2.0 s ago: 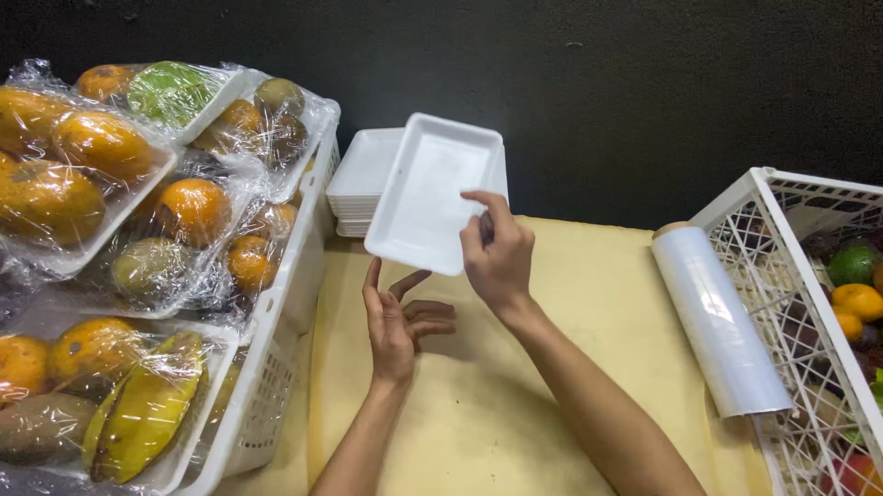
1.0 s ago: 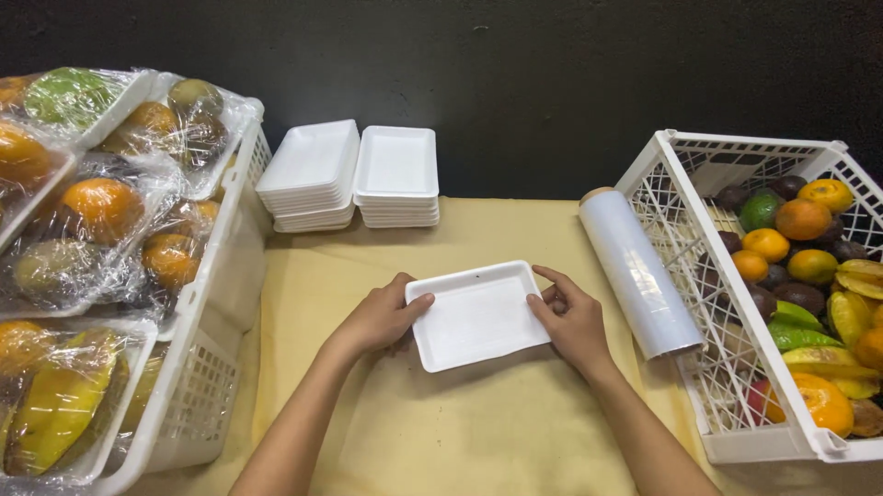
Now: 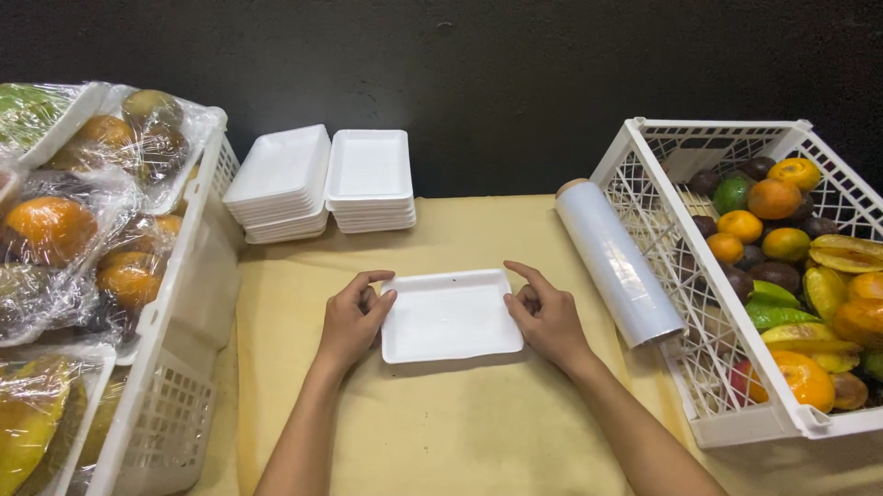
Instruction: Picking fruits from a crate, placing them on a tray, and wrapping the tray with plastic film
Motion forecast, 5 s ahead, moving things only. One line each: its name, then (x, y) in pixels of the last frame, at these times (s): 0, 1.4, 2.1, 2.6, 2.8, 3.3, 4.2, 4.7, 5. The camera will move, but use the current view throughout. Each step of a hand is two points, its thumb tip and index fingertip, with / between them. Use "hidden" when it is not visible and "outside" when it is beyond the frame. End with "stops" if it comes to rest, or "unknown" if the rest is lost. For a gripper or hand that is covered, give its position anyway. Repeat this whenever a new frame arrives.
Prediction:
green avocado: (733, 194) (733, 194) (733, 194) (733, 194) (731, 190) (727, 180) (615, 291) (419, 318) (405, 316)
left hand: (391, 295)/(390, 278) (395, 305)/(397, 284) (385, 295)/(389, 276) (399, 293)/(409, 273) (401, 285)/(409, 266) (403, 280)/(413, 263) (443, 314)/(454, 292) (390, 318)/(387, 270) (416, 375)/(395, 283)
right hand: (511, 299)/(506, 266) (534, 333)/(530, 288) (795, 141)/(781, 117) (725, 170)/(762, 142) (704, 203)/(737, 151) (705, 195)/(751, 167) (613, 330)/(628, 256) (412, 338)/(426, 285) (395, 330)/(409, 287)

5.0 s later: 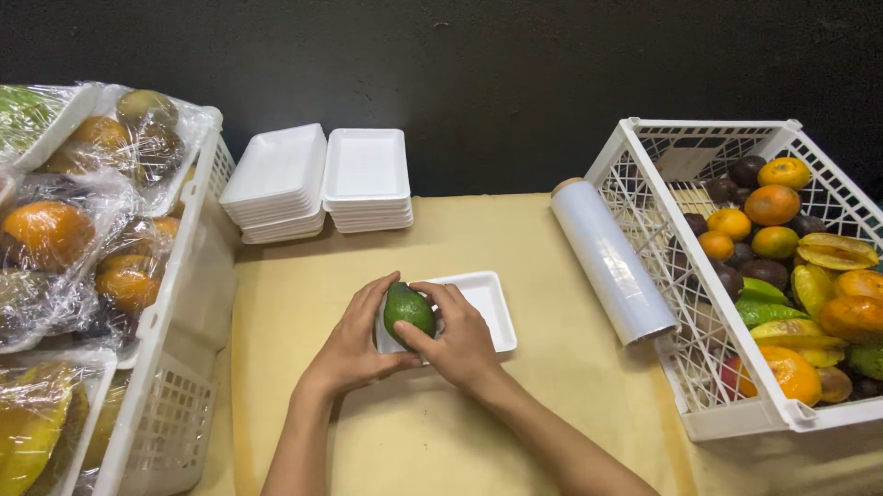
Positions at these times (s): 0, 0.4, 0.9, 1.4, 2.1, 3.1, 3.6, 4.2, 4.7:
blemished orange tangerine: (771, 205) (771, 205) (771, 205) (771, 205) (771, 205) (771, 205) (786, 199) (698, 211) (566, 257)
left hand: (419, 370)/(398, 280) (411, 368)/(395, 281) (415, 365)/(395, 278) (417, 370)/(400, 281) (420, 357)/(398, 276) (556, 309)/(558, 277) (642, 324)/(649, 300) (639, 248)/(618, 208) (559, 292)/(527, 221)
right hand: (398, 326)/(411, 284) (399, 333)/(411, 290) (404, 329)/(410, 293) (407, 331)/(412, 293) (524, 351)/(519, 301) (806, 192)/(821, 162) (760, 204)/(801, 184) (688, 239)/(688, 179) (577, 299)/(576, 223)

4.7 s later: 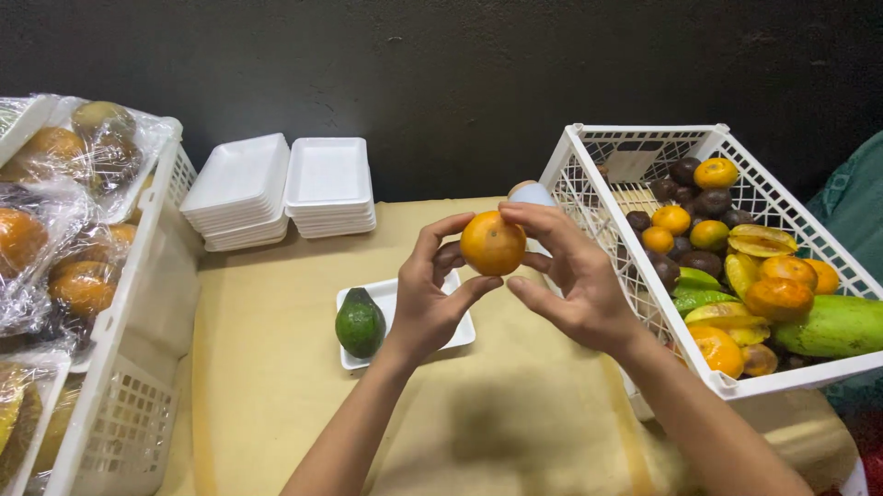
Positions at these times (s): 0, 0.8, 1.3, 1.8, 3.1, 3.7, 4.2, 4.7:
blemished orange tangerine: (493, 242) (401, 287) (398, 294) stops
yellow-orange tangerine: (715, 174) (715, 174) (715, 174) (715, 174) (704, 177) (655, 174) (545, 271) (436, 318)
left hand: (499, 279)/(468, 215) (379, 291)/(386, 267) (386, 293)/(392, 275) (394, 297)/(396, 277) (603, 269)/(610, 261) (586, 265)/(591, 223) (533, 297)/(538, 243) (404, 307)/(411, 278)
right hand: (511, 283)/(507, 214) (400, 312)/(399, 265) (401, 317)/(395, 271) (479, 313)/(466, 265) (695, 190)/(711, 166) (662, 178)/(652, 152) (574, 246)/(530, 260) (436, 345)/(436, 289)

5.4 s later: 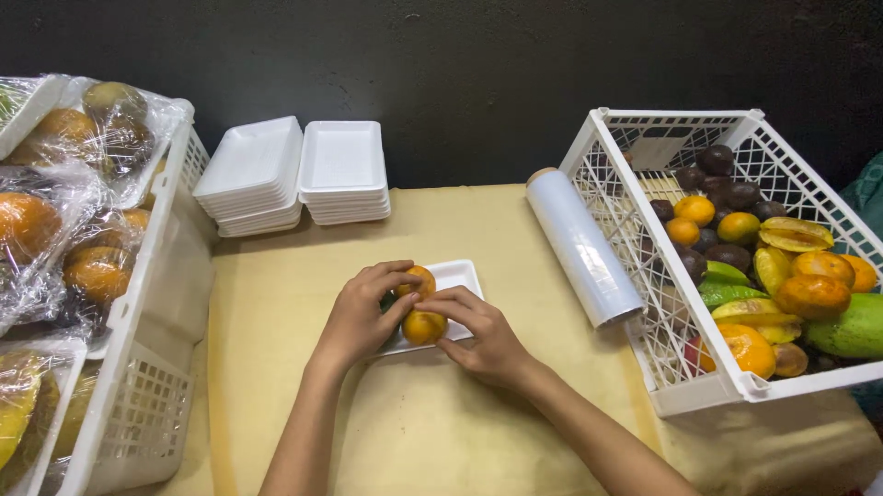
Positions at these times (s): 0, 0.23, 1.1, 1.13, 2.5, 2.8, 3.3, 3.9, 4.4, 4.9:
large orange tangerine: (742, 351) (742, 351) (742, 351) (742, 351) (742, 351) (742, 351) (742, 351) (742, 351) (755, 333) (669, 302)
left hand: (415, 297)/(421, 282) (416, 302)/(420, 282) (442, 295)/(449, 273) (446, 295)/(454, 272) (430, 334)/(442, 321) (489, 332)/(495, 304) (618, 293)/(624, 260) (637, 299)/(648, 276) (633, 313)/(641, 288) (647, 350)/(644, 270)
right hand: (438, 340)/(417, 311) (435, 340)/(421, 308) (525, 340)/(509, 309) (541, 335)/(527, 303) (783, 253)/(782, 233) (779, 241)/(775, 218) (695, 279)/(691, 262) (694, 309)/(683, 293) (757, 352)/(740, 299) (677, 326)/(681, 265)

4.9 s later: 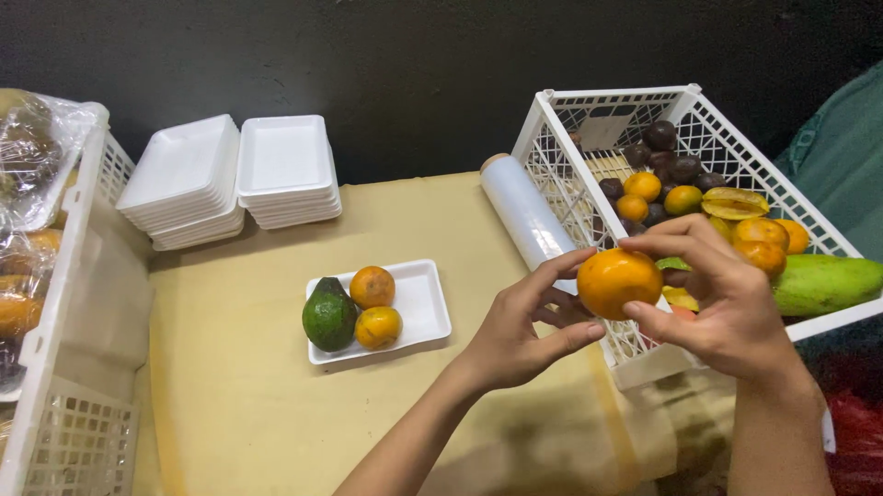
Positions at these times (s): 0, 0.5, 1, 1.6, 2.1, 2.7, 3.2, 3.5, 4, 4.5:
large orange tangerine: (618, 282) (579, 279) (580, 287) (450, 289) (422, 296) (419, 304) stops
roll of plastic film: (533, 225) (533, 225) (533, 225) (533, 225) (533, 225) (531, 228) (510, 244) (510, 246) (487, 217) (463, 229)
left hand: (600, 333)/(593, 253) (564, 304)/(571, 264) (539, 299)/(562, 269) (386, 308)/(389, 279) (384, 318)/(386, 307) (416, 282)/(419, 260) (513, 270)/(477, 238) (505, 256)/(472, 231) (468, 238)/(452, 209) (440, 237)/(435, 233)
right hand: (627, 305)/(627, 245) (600, 320)/(595, 270) (584, 331)/(579, 253) (447, 325)/(438, 260) (433, 326)/(416, 270) (544, 239)/(542, 214) (537, 233)/(531, 218) (524, 235)/(522, 229) (504, 227)/(501, 192) (476, 260)/(491, 203)

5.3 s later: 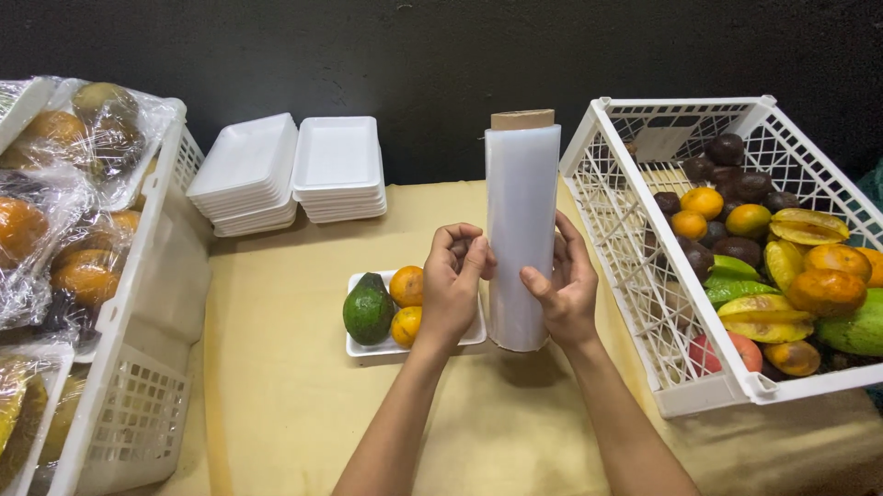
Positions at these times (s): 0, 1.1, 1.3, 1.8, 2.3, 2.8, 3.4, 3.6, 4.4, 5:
roll of plastic film: (521, 231) (537, 247) (543, 244) (551, 254) (542, 262) (530, 269) (529, 267) (529, 266) (539, 271) (535, 277)
left hand: (479, 240)/(477, 236) (475, 244)/(471, 249) (472, 242)/(469, 247) (435, 238)/(436, 238) (392, 264)/(432, 246) (355, 271)/(376, 250) (329, 287)/(333, 259) (317, 290)/(322, 260) (310, 297)/(315, 270) (306, 299)/(308, 270)
right hand: (522, 270)/(556, 210) (524, 272)/(559, 201) (535, 264)/(567, 196) (536, 271)/(550, 221) (535, 270)/(541, 236) (522, 270)/(538, 201) (526, 271)/(546, 202) (525, 277)/(545, 206) (528, 267)/(544, 214) (520, 273)/(536, 218)

